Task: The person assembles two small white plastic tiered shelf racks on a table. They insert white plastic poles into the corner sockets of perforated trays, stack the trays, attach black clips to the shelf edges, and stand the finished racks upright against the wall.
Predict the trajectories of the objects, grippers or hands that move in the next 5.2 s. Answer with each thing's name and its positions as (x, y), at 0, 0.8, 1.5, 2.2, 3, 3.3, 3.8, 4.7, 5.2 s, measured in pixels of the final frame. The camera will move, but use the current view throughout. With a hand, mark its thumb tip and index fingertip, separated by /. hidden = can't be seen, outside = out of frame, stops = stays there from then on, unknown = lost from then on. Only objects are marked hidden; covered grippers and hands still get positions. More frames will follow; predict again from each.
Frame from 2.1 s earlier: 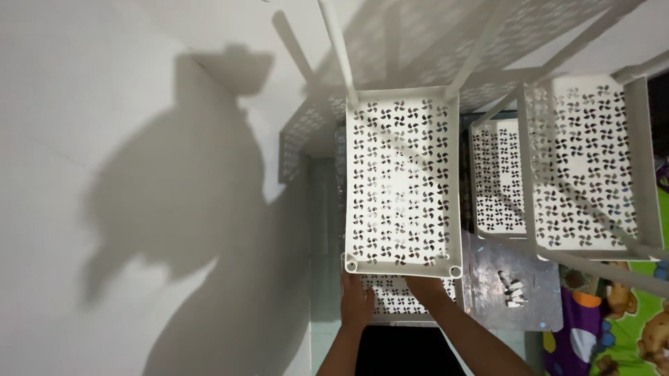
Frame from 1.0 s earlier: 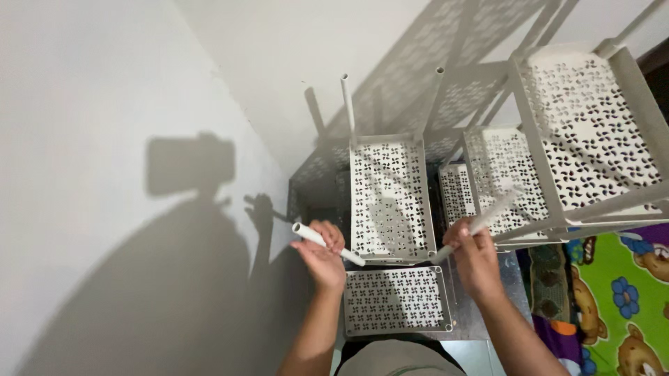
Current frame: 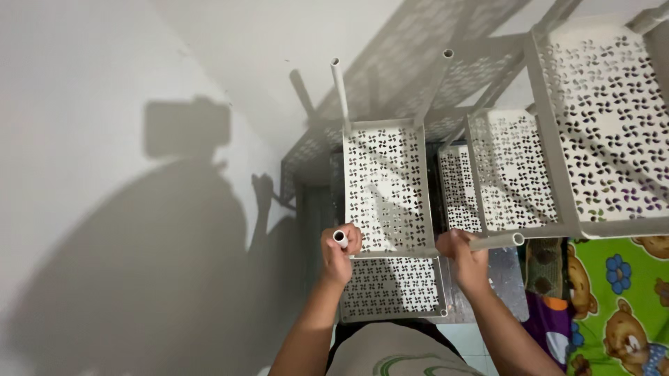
white plastic pole: (481, 243) (450, 249) (446, 246) (453, 254) stops
white perforated tray: (392, 287) (392, 287) (392, 287) (386, 291) (368, 305) (413, 228) (410, 157) (424, 155) (421, 157)
left hand: (326, 244)/(345, 251) (327, 237)/(354, 240) (324, 224)/(344, 249) (338, 308)/(334, 305) (236, 231)/(246, 212) (311, 218)/(322, 181) (353, 180)/(356, 172) (361, 218)/(363, 186) (353, 222)/(352, 190)
right hand: (452, 234)/(454, 254) (454, 258)/(448, 244) (464, 237)/(448, 253) (433, 286)/(439, 273) (487, 342)/(467, 312) (497, 285)/(472, 272) (473, 205)/(461, 196) (479, 213)/(476, 199) (475, 221)/(473, 204)

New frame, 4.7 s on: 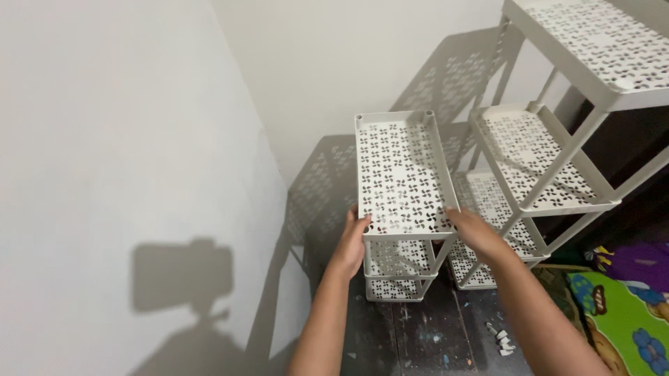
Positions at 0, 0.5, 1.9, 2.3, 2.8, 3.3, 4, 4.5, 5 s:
white perforated tray: (402, 174) (401, 179) (404, 194) (400, 195) (404, 198) (408, 180) stops
left hand: (368, 217)/(367, 203) (363, 220)/(360, 209) (368, 124)/(364, 137) (362, 126)/(359, 138) (365, 125)/(360, 132) (417, 206)/(396, 183) (413, 200)/(392, 184) (412, 196)/(385, 182) (412, 194)/(385, 177)
right hand: (449, 210)/(448, 212) (447, 216)/(447, 214) (421, 120)/(422, 131) (421, 126)/(417, 133) (423, 125)/(422, 127) (437, 180)/(438, 165) (439, 149)/(450, 139) (420, 112)/(426, 111) (437, 143)/(447, 110)

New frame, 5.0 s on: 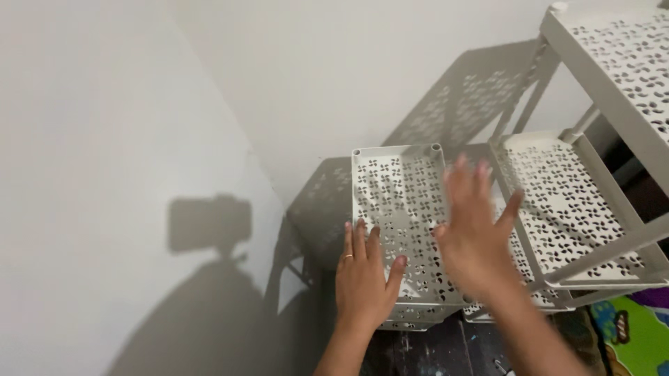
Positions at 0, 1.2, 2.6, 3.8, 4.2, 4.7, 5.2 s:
bunch of small white hook clips: hidden hidden outside outside (460, 371) outside (434, 348)
small white hook clip: hidden hidden hidden outside outside (485, 373) outside
left hand: (403, 257)/(371, 228) (403, 260)/(371, 226) outside/(515, 374) outside (448, 353)/(459, 368) (428, 344)/(438, 366) (430, 323)/(438, 340)
right hand: (437, 206)/(453, 157) (425, 258)/(439, 215) outside outside/(540, 373) outside/(485, 366) outside/(486, 354) outside

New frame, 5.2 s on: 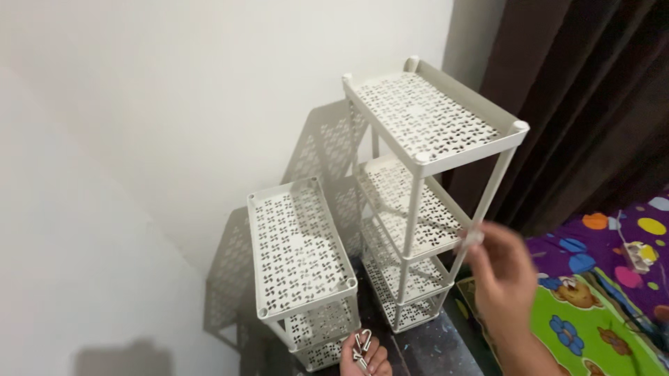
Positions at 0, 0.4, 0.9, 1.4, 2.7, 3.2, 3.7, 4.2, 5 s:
bunch of small white hook clips: (362, 351) (364, 345) (372, 348) (396, 322) (394, 337) (386, 342) (366, 359) outside outside
small white hook clip: (471, 238) (481, 143) (473, 153) (467, 166) stops
small white hook clip: hidden hidden hidden hidden hidden hidden (370, 334) (321, 330) (312, 315)
left hand: (354, 331)/(363, 341) (357, 333)/(367, 343) (363, 328)/(373, 338) (385, 303)/(396, 312) (389, 314)/(399, 325) (383, 318)/(390, 328) (366, 333)/(374, 333) (304, 348)/(320, 353) (294, 359)/(309, 361)
right hand: (468, 245)/(472, 227) (475, 150)/(482, 132) (469, 160)/(471, 146) (415, 305)/(411, 289) (440, 256)/(443, 245) (435, 262)/(437, 251) (372, 338)/(363, 326) (318, 340)/(313, 328) (315, 324)/(309, 319)

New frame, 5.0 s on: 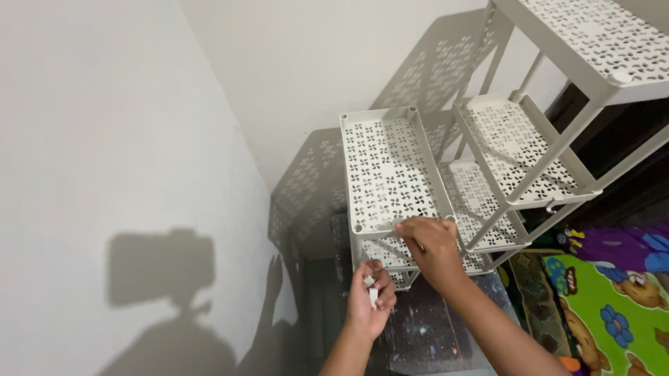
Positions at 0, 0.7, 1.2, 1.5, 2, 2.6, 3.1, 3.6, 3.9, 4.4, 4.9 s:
bunch of small white hook clips: (371, 291) (386, 317) hidden hidden hidden hidden hidden hidden hidden hidden hidden
small white hook clip: hidden (388, 302) (387, 265) (387, 265) (388, 277) (388, 277) (388, 277) (388, 277) hidden hidden hidden
small white hook clip: hidden hidden (365, 323) (360, 317) (388, 312) (481, 299) (501, 250) (500, 250) hidden hidden hidden
left hand: (365, 263)/(380, 268) (371, 280)/(397, 287) (356, 291)/(373, 300) (350, 288)/(367, 295) (370, 282)/(394, 289) (441, 269)/(461, 279) (431, 295)/(435, 297) (436, 300)/(442, 303) (448, 282)/(445, 286) (447, 247)/(424, 236) (432, 270)/(421, 236)
right hand: (403, 236)/(399, 230) (388, 307)/(387, 295) (390, 270)/(387, 260) (392, 271)/(387, 264) (403, 305)/(399, 287) (483, 300)/(484, 288) (509, 257)/(499, 249) (505, 257)/(496, 247) (503, 261)/(495, 244) (487, 258)/(498, 224) (487, 263)/(516, 230)

